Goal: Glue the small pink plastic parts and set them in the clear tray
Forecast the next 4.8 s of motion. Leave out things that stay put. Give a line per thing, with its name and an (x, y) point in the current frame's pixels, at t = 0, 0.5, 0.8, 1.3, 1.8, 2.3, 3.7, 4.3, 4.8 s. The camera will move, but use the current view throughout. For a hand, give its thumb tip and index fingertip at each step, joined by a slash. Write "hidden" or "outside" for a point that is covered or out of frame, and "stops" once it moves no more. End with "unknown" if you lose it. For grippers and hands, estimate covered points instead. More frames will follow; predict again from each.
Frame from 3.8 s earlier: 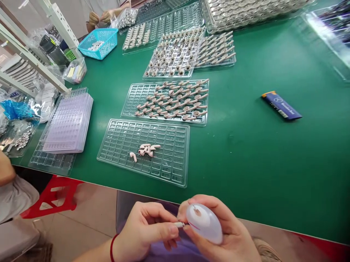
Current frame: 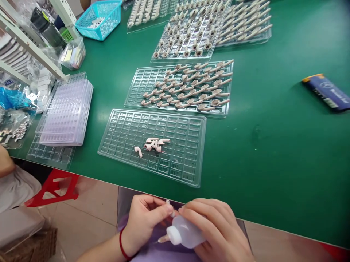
translucent glue squeeze bottle: (186, 232) (186, 233) (186, 233) (191, 235) (200, 244) (256, 227) (265, 206) (250, 202) (237, 212)
small pink earbud shell: (170, 208) (171, 208) (171, 207) (170, 208) (167, 212) (158, 162) hidden hidden hidden
small pink earbud shell: hidden hidden hidden hidden hidden hidden (161, 140) (161, 178) (153, 190)
left hand: (176, 207)/(175, 215) (175, 205)/(174, 214) (175, 204)/(174, 213) (173, 210)/(173, 213) (163, 213)/(169, 211) (159, 166)/(159, 165) (163, 141)/(155, 140) (164, 182)/(165, 178) (155, 195)/(157, 195)
right hand: (195, 215)/(181, 215) (196, 215)/(180, 214) (194, 214)/(180, 213) (196, 215)/(183, 216) (191, 219)/(188, 221) (218, 209)/(234, 202) (233, 194)/(248, 189) (225, 203)/(235, 182) unknown

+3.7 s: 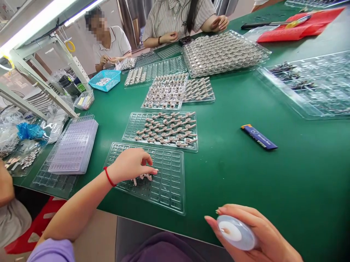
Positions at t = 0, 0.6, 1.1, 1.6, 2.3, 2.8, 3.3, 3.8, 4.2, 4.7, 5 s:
translucent glue squeeze bottle: (236, 232) (228, 230) (218, 239) (206, 250) outside outside (220, 250) (212, 256) (206, 261) outside (218, 260)
small pink earbud shell: (155, 171) (156, 205) (151, 220) (173, 243) outside outside (164, 236) (156, 219) (157, 219) (157, 219) (160, 232)
left hand: (157, 172)/(150, 171) (158, 209)/(160, 206) (152, 225)/(154, 224) (177, 247)/(182, 254) outside outside (165, 240)/(167, 236) (152, 224)/(156, 217) (153, 224)/(156, 219) (152, 223)/(156, 218) (158, 236)/(162, 231)
right hand: (214, 222)/(222, 216) (211, 232)/(215, 210) unknown

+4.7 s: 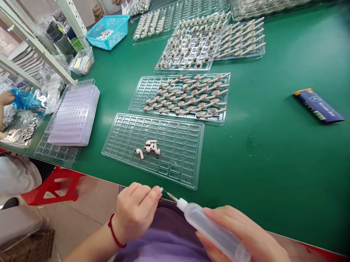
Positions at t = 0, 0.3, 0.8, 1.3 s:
translucent glue squeeze bottle: (214, 231) (225, 228) (185, 229) (184, 228)
small pink earbud shell: (160, 190) (164, 201) (167, 208) (167, 207)
left hand: (155, 193)/(160, 189) (161, 205)/(165, 201) (172, 208)/(171, 214) (174, 206)/(171, 212)
right hand: (208, 229)/(204, 212) (210, 229)/(213, 206) (196, 215)/(180, 213) (196, 215)/(178, 212)

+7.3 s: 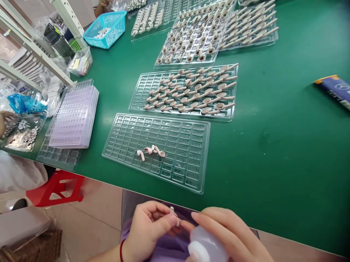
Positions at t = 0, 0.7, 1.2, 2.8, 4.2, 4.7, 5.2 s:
translucent glue squeeze bottle: (208, 247) (195, 240) outside outside hidden hidden (293, 215)
small pink earbud shell: (174, 215) (175, 211) (188, 235) (183, 226) (148, 84) hidden hidden
left hand: (179, 219)/(175, 219) (179, 210)/(175, 215) (191, 237)/(195, 241) (186, 234)/(187, 227) (144, 86)/(150, 86) (160, 128)/(165, 129) (179, 181)/(179, 175)
right hand: (198, 227)/(190, 216) (193, 221)/(185, 217) (207, 240)/(207, 232) (203, 237)/(208, 236) unknown

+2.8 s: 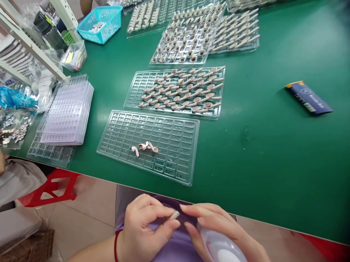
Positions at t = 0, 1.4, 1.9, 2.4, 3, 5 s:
translucent glue squeeze bottle: (222, 247) hidden hidden (265, 200) (233, 219) hidden
small pink earbud shell: (174, 216) (143, 83) hidden hidden hidden hidden
small pink earbud shell: hidden hidden hidden (169, 169) (196, 220) (152, 188)
left hand: (176, 222)/(177, 216) (140, 84)/(145, 85) (155, 125)/(159, 126) (171, 174)/(171, 169) (189, 234)/(202, 244) (148, 189)/(154, 186)

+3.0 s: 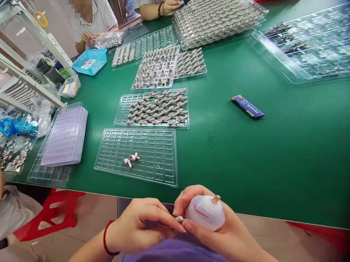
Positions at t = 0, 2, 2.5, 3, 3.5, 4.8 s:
translucent glue squeeze bottle: (206, 213) hidden hidden (184, 232) (173, 227) (173, 228)
small pink earbud shell: (179, 219) (147, 197) (147, 197) (160, 216) (160, 210) (159, 211)
left hand: (175, 233)/(186, 240) (144, 199)/(148, 195) (144, 199)/(149, 195) (162, 215)/(161, 218) (162, 209)/(162, 217) (163, 213)/(163, 216)

